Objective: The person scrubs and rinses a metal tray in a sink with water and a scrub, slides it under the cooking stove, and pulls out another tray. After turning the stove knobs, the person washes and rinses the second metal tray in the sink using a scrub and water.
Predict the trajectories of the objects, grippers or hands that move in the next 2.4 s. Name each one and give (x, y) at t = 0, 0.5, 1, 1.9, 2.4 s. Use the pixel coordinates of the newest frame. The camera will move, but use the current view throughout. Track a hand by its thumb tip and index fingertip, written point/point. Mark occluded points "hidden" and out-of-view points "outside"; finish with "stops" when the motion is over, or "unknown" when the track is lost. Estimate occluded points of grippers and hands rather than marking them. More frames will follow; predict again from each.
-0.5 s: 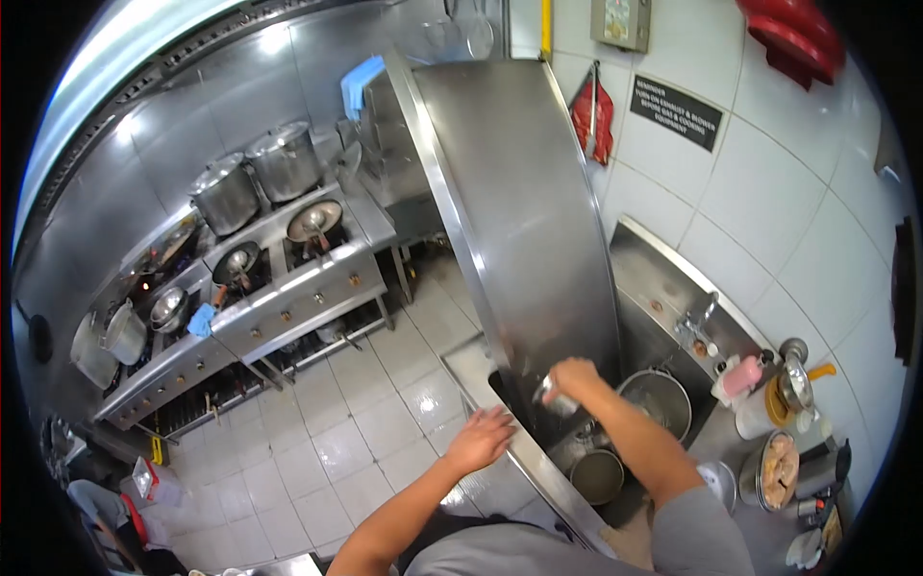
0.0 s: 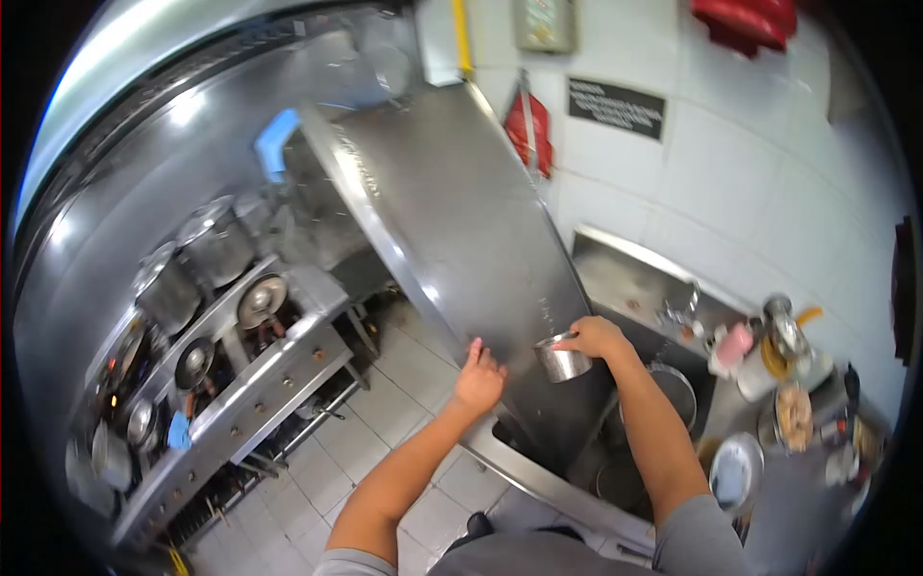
small steel cup: (564, 357) (656, 419) (643, 399) (517, 168) (636, 367)
left hand: (498, 378)/(495, 369) (529, 412)/(534, 397) (539, 414)/(541, 407) (421, 136)/(412, 109) (557, 364)/(564, 350)
right hand: (557, 345)/(577, 334) (655, 416)/(667, 411) (637, 418)/(649, 416) (513, 174)/(531, 161) (634, 375)/(649, 371)

